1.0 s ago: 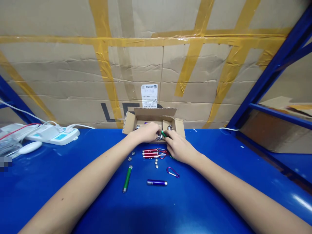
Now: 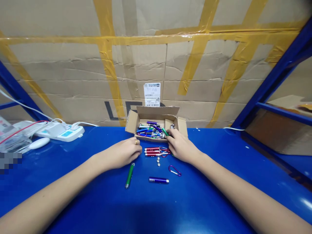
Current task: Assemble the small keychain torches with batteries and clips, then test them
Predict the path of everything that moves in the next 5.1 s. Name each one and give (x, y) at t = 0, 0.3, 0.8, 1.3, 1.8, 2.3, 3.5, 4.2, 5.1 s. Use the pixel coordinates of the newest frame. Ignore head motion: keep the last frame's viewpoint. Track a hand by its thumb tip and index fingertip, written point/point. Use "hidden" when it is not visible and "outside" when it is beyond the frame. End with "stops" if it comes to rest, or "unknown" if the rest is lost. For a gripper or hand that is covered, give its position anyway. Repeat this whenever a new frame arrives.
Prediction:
left hand: (140, 153)/(138, 159) (148, 140)/(149, 142) (157, 132)/(157, 134) (156, 131)/(156, 134) (160, 131)/(159, 132) (159, 126)/(161, 118) (171, 132)/(174, 133) (164, 135)/(166, 135) (171, 136)/(170, 139)
right hand: (170, 142)/(164, 139) (170, 142)/(165, 140) (170, 142)/(166, 140) (170, 142)/(166, 140) (170, 142)/(166, 141) (170, 142)/(166, 140) (180, 137)/(177, 136) stops

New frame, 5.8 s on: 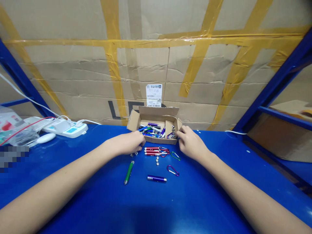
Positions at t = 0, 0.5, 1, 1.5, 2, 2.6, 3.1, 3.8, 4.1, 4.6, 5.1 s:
left hand: (140, 145)/(139, 150) (173, 135)/(175, 136) (175, 136)/(177, 135) (176, 137)/(176, 135) unknown

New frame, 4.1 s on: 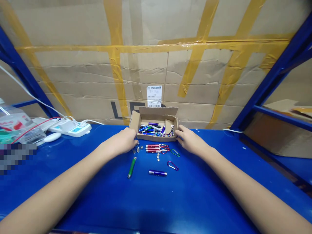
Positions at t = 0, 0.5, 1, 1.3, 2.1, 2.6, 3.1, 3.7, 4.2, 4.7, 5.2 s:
blue-purple keychain torch: (158, 173) (158, 173) (158, 173) (158, 173) (158, 173) (158, 173) (158, 173) (157, 169) (158, 155) (153, 148) (153, 148)
small open cardboard box: (157, 124) (157, 124) (157, 123) (157, 124) (161, 131) (160, 136) stops
left hand: (138, 140)/(137, 141) (173, 127)/(174, 126) (172, 126)/(174, 127) (152, 128)/(155, 129) (126, 140)/(129, 137) (127, 138)/(130, 137) (128, 139)/(131, 139) (127, 147)/(128, 144) (124, 145)/(128, 144) (145, 148)/(148, 144) (148, 151)/(155, 148)

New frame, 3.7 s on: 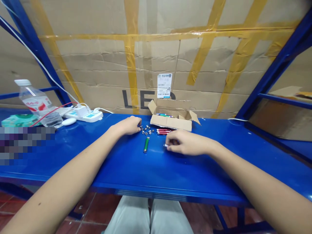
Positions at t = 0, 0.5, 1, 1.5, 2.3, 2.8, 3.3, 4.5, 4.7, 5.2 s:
blue-purple keychain torch: (170, 146) (171, 133) (165, 127) (166, 126) (169, 128) (171, 128) (171, 130) (171, 131) (171, 131) (176, 126)
left hand: (139, 129)/(140, 127) (137, 127)/(140, 127) (160, 124)/(162, 121) (163, 126)/(170, 123) (166, 128)/(164, 131) stops
right hand: (169, 147)/(170, 148) (173, 136)/(169, 134) (171, 129)/(165, 128) (168, 128)/(160, 126) (170, 129)/(168, 132) (171, 129)/(169, 131) (168, 133)/(170, 134) (168, 131)/(171, 139) (168, 130)/(172, 139) (168, 128)/(170, 128)

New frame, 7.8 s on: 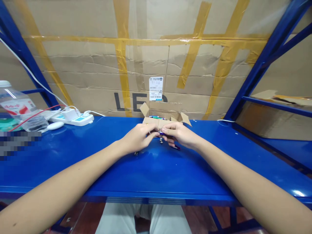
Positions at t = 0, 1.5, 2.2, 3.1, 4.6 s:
blue-purple keychain torch: (163, 133) (178, 119) (163, 128) (163, 129) (165, 124)
left hand: (158, 133)/(159, 135) (142, 113)/(145, 114) (133, 127)/(135, 128) (160, 126)/(156, 128) (161, 125)/(156, 127)
right hand: (160, 129)/(164, 138) (175, 110)/(177, 115) (159, 124)/(161, 127) (160, 131)/(161, 130) (162, 128)/(165, 120)

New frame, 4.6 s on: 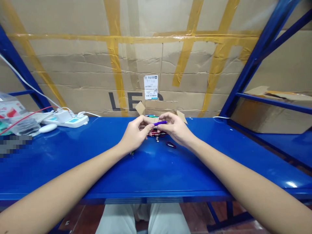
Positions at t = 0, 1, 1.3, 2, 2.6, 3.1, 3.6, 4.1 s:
blue-purple keychain torch: (160, 123) (151, 133) (152, 132) (152, 130) (160, 127) (158, 125) (159, 126) (155, 128)
left hand: (156, 125)/(152, 127) (133, 106)/(148, 116) (134, 106)/(150, 117) (133, 105)/(147, 116) (151, 124)/(155, 123) (157, 132)/(156, 130) (155, 125)/(147, 138) (155, 124)/(145, 135)
right hand: (157, 127)/(161, 119) (150, 138)/(148, 132) (150, 138)/(148, 130) (149, 129)/(153, 133) (158, 119)/(155, 123) (157, 118)/(161, 122) (154, 127)/(153, 128) (154, 132)/(151, 135)

